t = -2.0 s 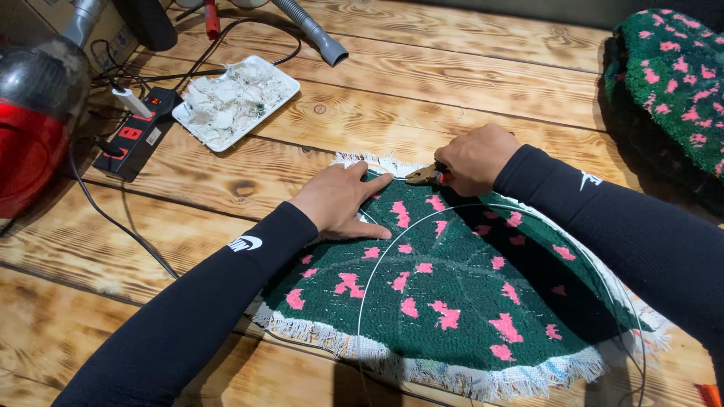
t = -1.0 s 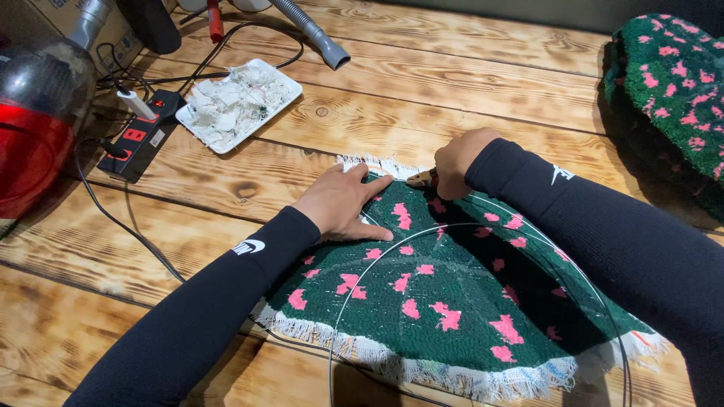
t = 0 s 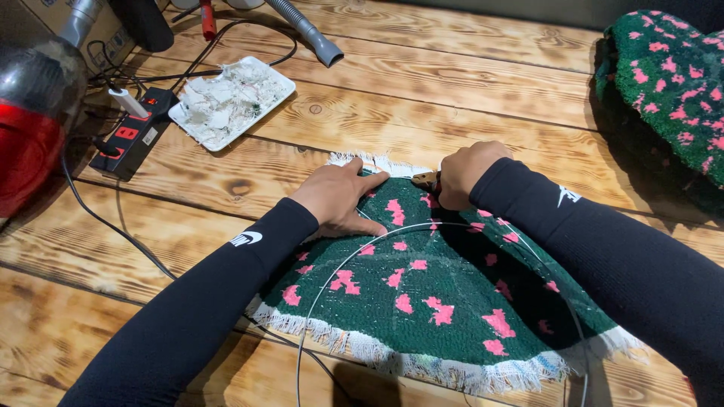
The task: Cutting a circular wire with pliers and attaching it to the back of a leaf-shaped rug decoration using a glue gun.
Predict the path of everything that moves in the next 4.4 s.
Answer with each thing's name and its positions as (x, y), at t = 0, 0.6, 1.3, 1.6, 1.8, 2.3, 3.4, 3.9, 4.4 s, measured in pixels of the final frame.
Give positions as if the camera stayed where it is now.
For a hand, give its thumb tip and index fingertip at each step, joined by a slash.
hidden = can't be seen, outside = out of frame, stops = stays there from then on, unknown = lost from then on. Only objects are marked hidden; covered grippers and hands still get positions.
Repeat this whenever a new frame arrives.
red-handled pliers: (434, 181) (460, 179) (467, 197) (464, 198) (465, 194) (463, 186) (465, 179) stops
left hand: (382, 240)/(383, 173) (378, 241)/(388, 176) (376, 247)/(391, 179) (375, 245)/(388, 178) (376, 244)/(387, 177) (377, 244)/(389, 178) (373, 239)/(355, 155) (337, 194)/(329, 136) (337, 196)/(330, 172)
right hand: (457, 196)/(466, 191) (473, 197)/(486, 179) (483, 205)/(490, 196) (479, 226)/(490, 196) (481, 221)/(485, 188) (492, 206)/(485, 180) (460, 198)/(459, 191) (456, 200)/(462, 201) (455, 201)/(462, 201)

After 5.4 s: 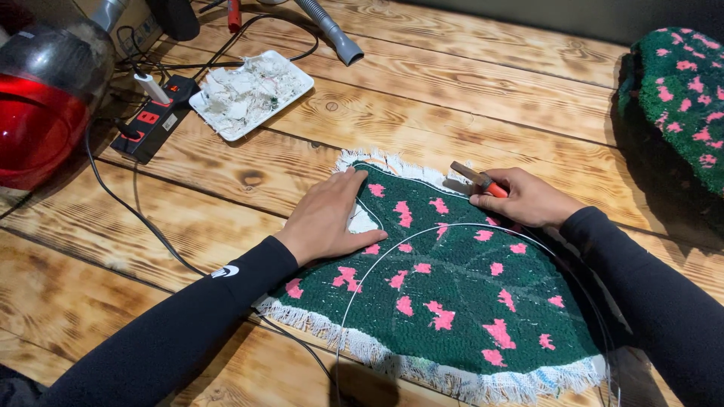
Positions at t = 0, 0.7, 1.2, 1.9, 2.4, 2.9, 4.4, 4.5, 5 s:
red-handled pliers: (483, 181) (484, 184) (483, 187) (482, 183) (482, 182) (484, 182) (526, 223) (523, 222) (519, 210)
left hand: (381, 237)/(359, 170) (379, 242)/(349, 151) (379, 243)/(363, 163) (376, 238)/(403, 176) (373, 243)/(405, 177) (372, 242)/(408, 180) (372, 245)/(424, 185) stops
right hand: (470, 201)/(477, 203) (471, 203)/(477, 203) (468, 205)/(476, 208) (470, 204)/(472, 201) (470, 202)/(474, 199) (472, 204)/(476, 200) (544, 232)/(537, 214) (527, 235)/(538, 221) (538, 234)/(542, 210)

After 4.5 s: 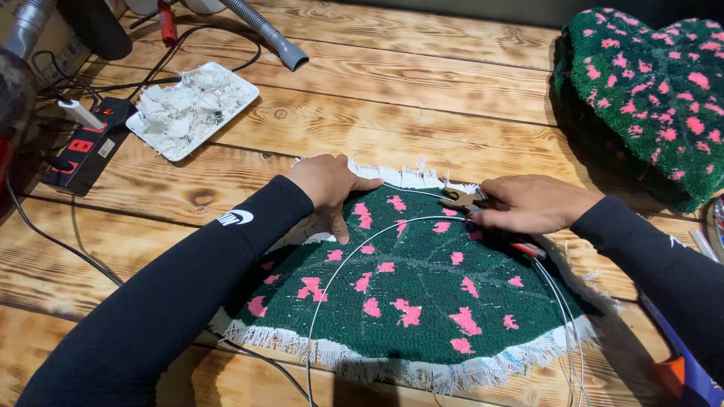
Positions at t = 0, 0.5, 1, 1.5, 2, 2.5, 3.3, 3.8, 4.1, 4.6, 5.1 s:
red-handled pliers: (475, 207) (471, 196) (466, 181) (466, 177) (450, 185) (444, 178) (486, 177) (491, 198) (503, 191) stops
looped silver wire: (405, 220) (406, 215) (416, 213) (440, 222) (428, 225) (418, 218) (426, 221) (431, 228) (428, 220) (426, 226) (424, 224)
left hand: (333, 249)/(379, 182) (333, 249)/(381, 182) (334, 248)/(383, 182) (338, 246)/(384, 183) (336, 249)/(382, 184) (337, 249)/(384, 185) (337, 247)/(383, 183) (337, 248)/(380, 183) (338, 249)/(380, 183) (345, 244)/(332, 145) (344, 243)/(317, 151)
right hand: (479, 219)/(489, 205) (490, 216)/(492, 194) (481, 189)/(487, 176) (492, 168)/(482, 164) (472, 202)/(472, 177) (462, 177)/(461, 168) (499, 194)/(496, 175) (494, 219)/(501, 209) (501, 213)/(516, 204) stops

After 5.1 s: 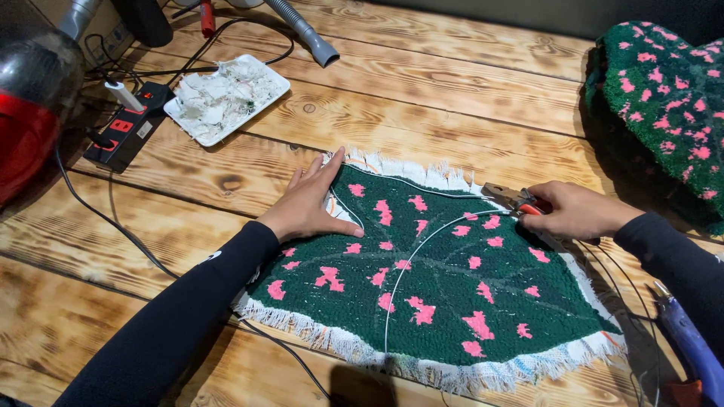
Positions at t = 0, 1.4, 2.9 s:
red-handled pliers: (520, 202) (476, 196) (481, 191)
left hand: (359, 239)/(339, 148) (349, 237)/(394, 180) (351, 240)/(394, 180)
right hand: (519, 222)/(532, 214) (485, 224)/(505, 196) (502, 203)/(510, 184)

